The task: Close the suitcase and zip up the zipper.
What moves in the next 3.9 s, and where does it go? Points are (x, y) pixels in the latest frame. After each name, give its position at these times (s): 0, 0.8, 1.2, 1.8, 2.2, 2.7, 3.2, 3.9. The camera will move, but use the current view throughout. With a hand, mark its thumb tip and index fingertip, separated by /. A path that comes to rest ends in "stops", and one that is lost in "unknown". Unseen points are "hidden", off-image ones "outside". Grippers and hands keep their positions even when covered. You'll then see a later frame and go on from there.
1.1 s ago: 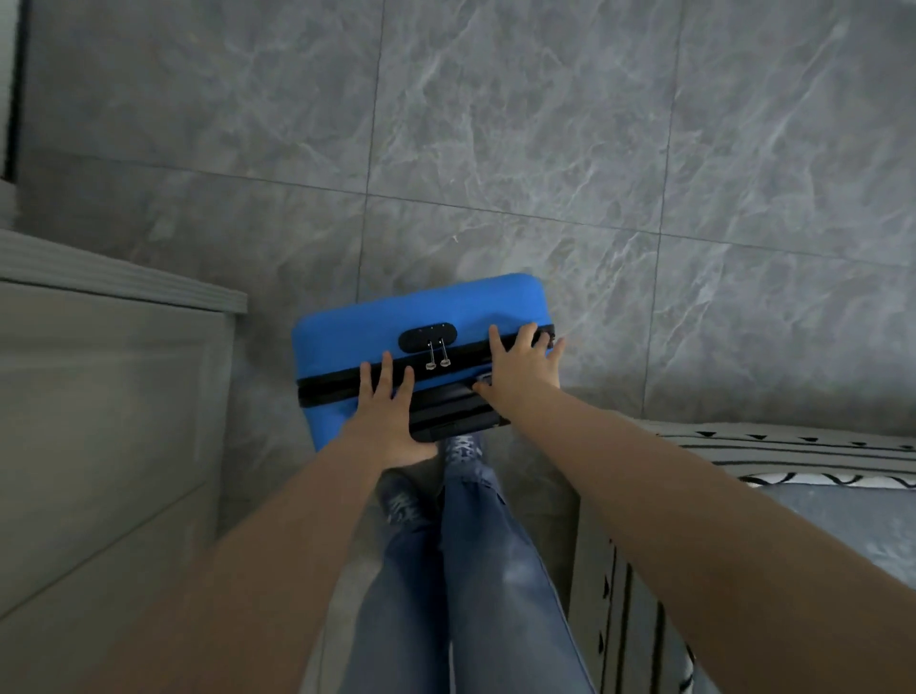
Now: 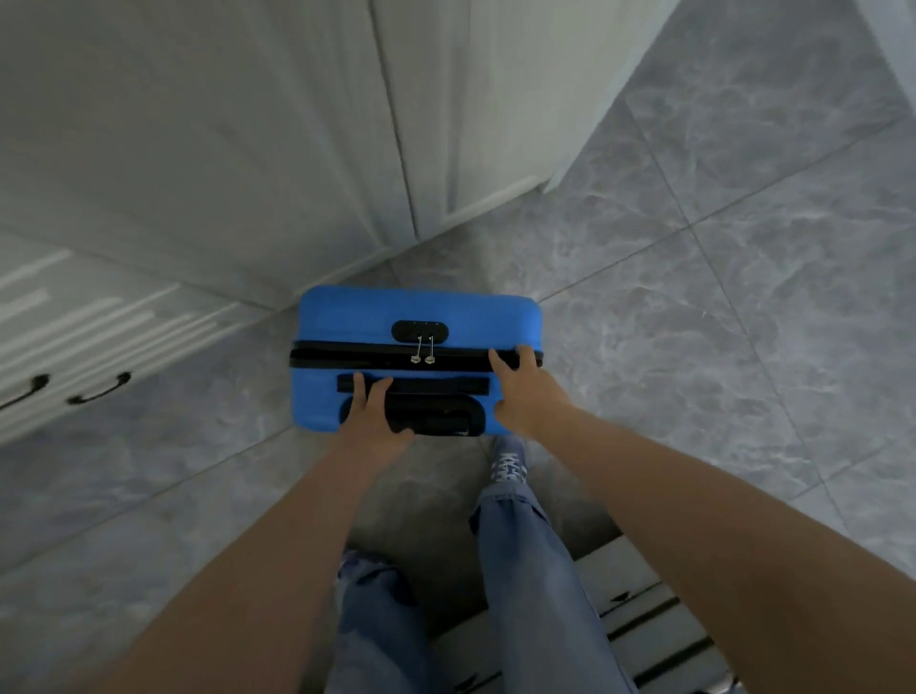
blue hard-shell suitcase: (417, 359) (126, 553) (22, 650) outside outside outside outside outside
left hand: (407, 430)/(390, 376) (164, 636)/(109, 585) outside outside outside outside outside outside
right hand: (498, 398)/(495, 342) (212, 525)/(185, 473) (107, 625)/(69, 565) (22, 689)/outside outside outside outside outside

